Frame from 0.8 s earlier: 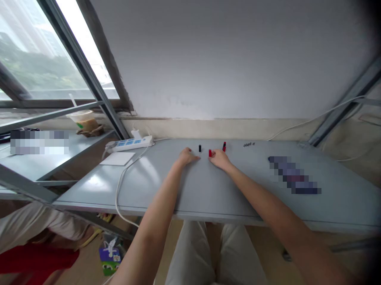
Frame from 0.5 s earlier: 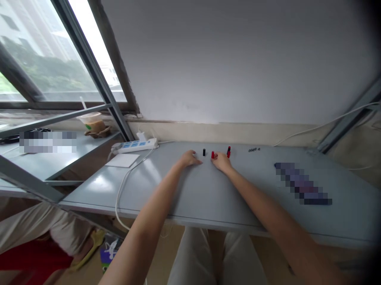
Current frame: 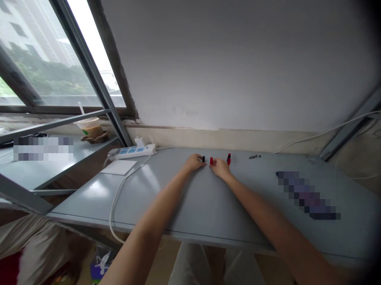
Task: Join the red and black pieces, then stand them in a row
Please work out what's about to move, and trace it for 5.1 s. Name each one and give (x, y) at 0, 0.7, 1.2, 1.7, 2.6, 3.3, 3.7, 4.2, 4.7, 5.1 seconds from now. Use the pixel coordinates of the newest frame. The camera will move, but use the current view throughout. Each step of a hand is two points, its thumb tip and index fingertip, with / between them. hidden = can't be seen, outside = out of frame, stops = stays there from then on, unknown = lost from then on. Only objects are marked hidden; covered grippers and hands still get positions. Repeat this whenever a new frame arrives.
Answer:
small red tube piece: (229, 161) (229, 161) (229, 161) (229, 162) (219, 168) (225, 167) (226, 166) (231, 171) (228, 174) (233, 169)
left hand: (206, 164)/(203, 160) (204, 165)/(202, 166) (203, 173)/(201, 171) (230, 173)/(228, 155) (217, 169)/(216, 170) (222, 167)/(220, 168) (222, 167)/(222, 168) (227, 172)/(227, 172) (226, 172)/(225, 172) (220, 166)/(219, 163)
right hand: (210, 166)/(211, 165) (206, 164)/(208, 164) (224, 171)/(222, 170) (238, 176)/(235, 169) (235, 172)/(232, 169) (241, 166)/(240, 167) (242, 165)/(241, 166) (236, 170)/(235, 169) (233, 176)/(232, 174) (233, 173)/(234, 173)

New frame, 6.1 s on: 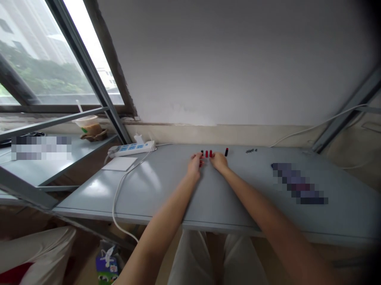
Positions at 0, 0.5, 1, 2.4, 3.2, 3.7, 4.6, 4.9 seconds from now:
small black tube piece: (226, 152) (226, 152) (226, 152) (225, 161) (224, 159) (229, 161) stops
left hand: (202, 154)/(202, 155) (226, 170)/(228, 166) (226, 165)/(224, 153) (222, 162)/(220, 161) (222, 160)/(219, 159) (227, 163)/(225, 163) (227, 160)/(227, 157) (209, 154)/(211, 152)
right hand: (210, 158)/(210, 159) (239, 160)/(236, 161) (239, 162)/(236, 162) (231, 161)/(230, 159) (237, 153)/(238, 156) (233, 156)/(233, 159) (227, 166)/(228, 165) (227, 166)/(228, 165)

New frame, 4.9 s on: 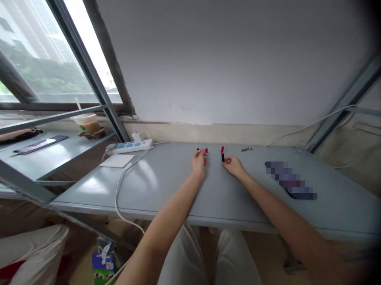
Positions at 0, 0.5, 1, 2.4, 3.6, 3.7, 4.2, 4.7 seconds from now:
small black tube piece: (223, 158) (212, 152) stops
small red tube piece: (222, 150) (222, 150) (222, 150) (217, 161) (221, 160) (221, 159) (226, 155) (217, 152)
left hand: (204, 152)/(206, 150) (198, 152)/(199, 152) (200, 153)/(201, 153) (218, 166)/(222, 163) (220, 162)/(222, 160) (222, 163)/(224, 162) (205, 151)/(206, 152) (203, 154)/(204, 153)
right hand: (222, 163)/(223, 163) (211, 156)/(211, 155) (217, 157)/(218, 156) (220, 164)/(217, 165) (223, 163)/(221, 158) (223, 162)/(220, 159) (222, 158)/(223, 158) (215, 157)/(216, 157)

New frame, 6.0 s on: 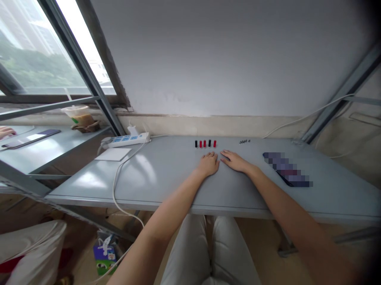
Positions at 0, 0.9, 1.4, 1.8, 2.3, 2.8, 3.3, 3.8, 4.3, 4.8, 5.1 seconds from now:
small red tube piece: (215, 143) (215, 143) (215, 144) (215, 151) (213, 150) (209, 148) (214, 154) (219, 150) (223, 140) stops
left hand: (219, 161)/(220, 156) (202, 147)/(202, 144) (201, 148)/(202, 145) (211, 149)/(213, 147) (208, 149)/(211, 147) (204, 147)/(206, 145) (211, 150)/(214, 149) (214, 150)/(215, 147) (215, 156)/(218, 154) (217, 157)/(220, 155) (217, 157)/(221, 156)
right hand: (221, 159)/(219, 153) (217, 151)/(219, 148) (213, 148)/(215, 148) (217, 153)/(216, 154) (221, 152)/(221, 151) (219, 154)/(219, 154) (214, 157)/(215, 159) (217, 154)/(219, 154) (222, 144)/(224, 143) stops

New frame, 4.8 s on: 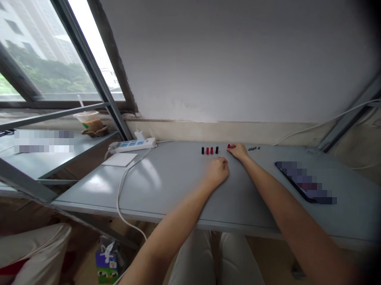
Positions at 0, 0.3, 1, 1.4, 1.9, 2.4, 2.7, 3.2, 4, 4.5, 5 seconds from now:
small black tube piece: (217, 150) (217, 150) (217, 150) (219, 151) (222, 153) (225, 155) (224, 155) (224, 153) (224, 154) (223, 154) (224, 157)
left hand: (225, 165)/(229, 164) (226, 166)/(230, 165) (223, 165)/(223, 152) (220, 160)/(216, 142) (218, 153)/(221, 151) (220, 156)/(223, 153) (220, 155)/(223, 153) (220, 156)/(223, 151) (219, 155)/(222, 152) (220, 151)/(222, 153) (227, 159)/(226, 160)
right hand: (228, 149)/(229, 149) (230, 152)/(230, 151) (234, 155)/(236, 156) (234, 157)/(234, 160) (234, 157)/(233, 159) (230, 152)/(230, 159) (229, 153)/(230, 159) (229, 153)/(231, 157) (230, 155)/(232, 155) (228, 156)/(229, 156) (228, 163)/(226, 163)

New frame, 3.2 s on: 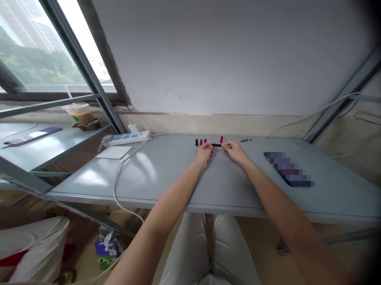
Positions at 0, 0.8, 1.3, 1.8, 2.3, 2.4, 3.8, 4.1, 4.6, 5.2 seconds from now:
small black tube piece: (217, 145) (216, 145) (215, 146) (216, 148) (216, 148) (219, 151) (221, 141) stops
left hand: (212, 147)/(215, 143) (212, 147)/(214, 144) (212, 143)/(214, 145) (219, 150)/(218, 151) (218, 152)/(217, 151) (220, 155)/(220, 154) (220, 144)/(220, 144) (220, 144)/(219, 143) (217, 149)/(219, 148) (200, 155)/(202, 154)
right hand: (221, 144)/(223, 148) (222, 146)/(224, 146) (221, 148)/(221, 148) (220, 154)/(219, 154) (231, 150)/(230, 149) (231, 150)/(231, 148) (225, 145)/(225, 145) (225, 145)/(225, 145) (225, 147)/(226, 148) (206, 150)/(207, 148)

